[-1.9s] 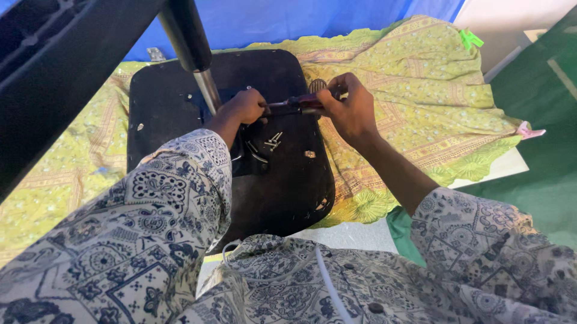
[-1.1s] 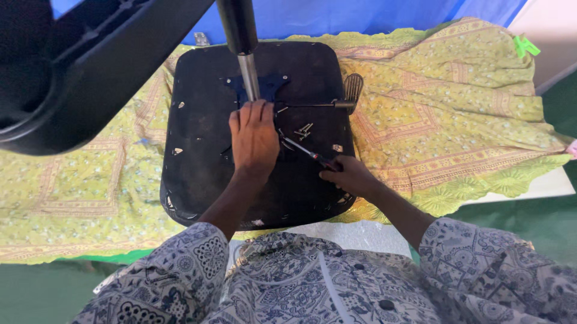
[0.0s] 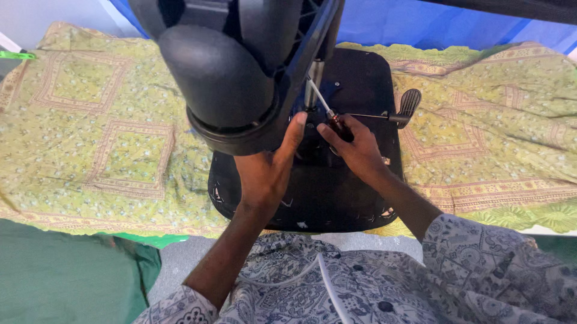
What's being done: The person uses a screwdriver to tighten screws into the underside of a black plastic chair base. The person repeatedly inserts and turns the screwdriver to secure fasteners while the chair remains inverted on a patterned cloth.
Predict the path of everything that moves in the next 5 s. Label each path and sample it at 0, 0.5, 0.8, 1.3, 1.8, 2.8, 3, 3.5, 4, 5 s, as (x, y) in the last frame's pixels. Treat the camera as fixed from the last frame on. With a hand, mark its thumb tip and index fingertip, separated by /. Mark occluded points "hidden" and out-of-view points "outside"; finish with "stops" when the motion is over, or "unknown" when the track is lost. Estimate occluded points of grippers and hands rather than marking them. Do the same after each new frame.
dark-handled screwdriver: (330, 113) (338, 117) (339, 115) (351, 117) (352, 110) (330, 128) (315, 114) (294, 107) (289, 104) (280, 89)
black star-shaped swivel chair base: (270, 40) (280, 32) (293, 26) (297, 25) (317, 13) (544, 101) (541, 111) (503, 59) stops
small silver screw: (240, 96) (240, 96) (240, 96) (240, 96) (240, 96) (240, 96) (240, 96) (240, 96) (240, 96) (263, 135)
left hand: (302, 122)/(291, 106) (332, 102)/(323, 83) (335, 92)/(329, 70) (302, 73)/(290, 58) (301, 50)/(287, 35) (290, 25)/(280, 23) (279, 24)/(271, 30) (247, 84)/(248, 79) (262, 112)/(265, 107) (271, 106)/(278, 84)
right hand: (321, 130)/(330, 136) (326, 127)/(337, 137) (327, 128)/(337, 135) (339, 133)/(355, 143) (348, 132)/(362, 125) (334, 136)/(343, 114) (323, 118)/(331, 99) (297, 109)/(303, 93) (293, 107)/(299, 92) (284, 83)/(284, 62)

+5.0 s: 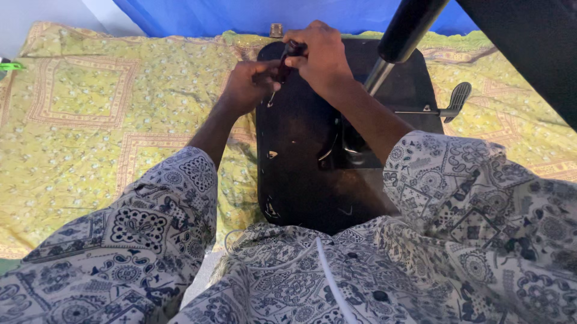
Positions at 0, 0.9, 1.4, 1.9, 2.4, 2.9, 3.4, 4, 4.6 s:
left hand: (276, 88)/(281, 66) (277, 93)/(277, 77) (278, 93)/(275, 77) (283, 93)/(274, 78) (282, 92)/(274, 76) (270, 88)/(272, 71) (276, 87)/(280, 74) (281, 86)/(271, 76) (284, 85)/(267, 77)
right hand: (286, 61)/(286, 39) (277, 70)/(283, 53) (277, 92)/(270, 57) (271, 67)/(279, 43) (267, 66)/(280, 44) (273, 67)/(265, 43) (275, 56)/(284, 44) (271, 52)/(282, 41) (272, 49)/(283, 45)

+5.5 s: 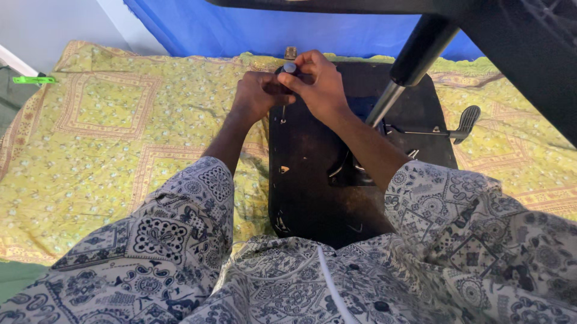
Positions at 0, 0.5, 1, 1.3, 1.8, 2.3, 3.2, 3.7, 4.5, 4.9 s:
right hand: (282, 78)/(295, 64) (280, 83)/(284, 73) (288, 78)/(285, 60) (283, 75)/(297, 58) (285, 69)/(285, 57) (294, 62)/(291, 55) (283, 63)/(289, 54) (290, 60)/(281, 59) (284, 73)/(295, 60) (291, 70)/(290, 54)

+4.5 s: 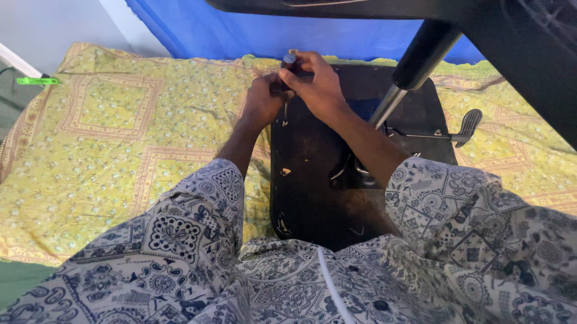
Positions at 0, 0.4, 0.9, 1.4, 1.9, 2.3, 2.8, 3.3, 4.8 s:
left hand: (292, 97)/(290, 85) (282, 94)/(291, 85) (294, 100)/(293, 85) (295, 107)/(282, 95) (292, 105)/(284, 91) (291, 101)/(291, 88) (298, 98)/(289, 86) stops
right hand: (284, 73)/(295, 60) (291, 70)/(290, 54) (288, 78)/(296, 58) (282, 83)/(296, 67) (281, 85)/(294, 67) (290, 81)/(292, 65) (285, 81)/(292, 69) (289, 77)/(289, 62) (286, 73)/(294, 52)

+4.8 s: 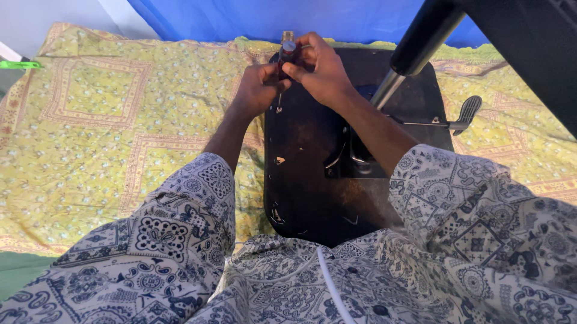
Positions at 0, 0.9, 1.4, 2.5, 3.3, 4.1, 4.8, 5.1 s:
right hand: (284, 67)/(292, 44) (282, 62)/(290, 49) (288, 55)/(294, 42) (286, 58)/(291, 47) (279, 71)/(291, 54) (282, 62)/(284, 51) (279, 67)/(283, 47) (287, 62)/(288, 50)

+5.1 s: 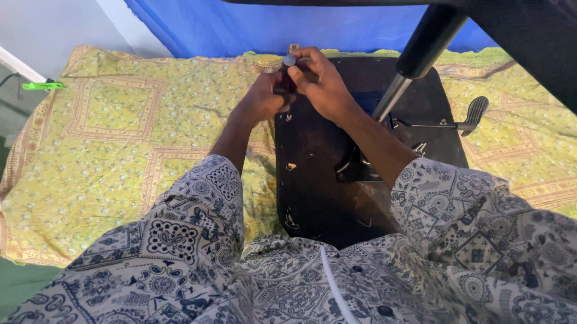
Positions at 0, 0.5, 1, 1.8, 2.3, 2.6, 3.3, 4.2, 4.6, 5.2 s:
left hand: (293, 98)/(295, 90) (290, 96)/(284, 81) (287, 95)/(284, 84) (291, 91)/(277, 80) (288, 92)/(284, 81) (292, 93)/(279, 82) (292, 97)/(282, 88) (289, 90)/(293, 79) (299, 98)/(287, 82) (296, 95)/(284, 88)
right hand: (291, 71)/(291, 59) (290, 69)/(295, 54) (283, 74)/(283, 53) (274, 77)/(285, 58) (287, 67)/(293, 53) (290, 66)/(288, 58) (284, 71)/(285, 54) (295, 62)/(302, 52) (284, 76)/(290, 64) (284, 74)/(286, 59)

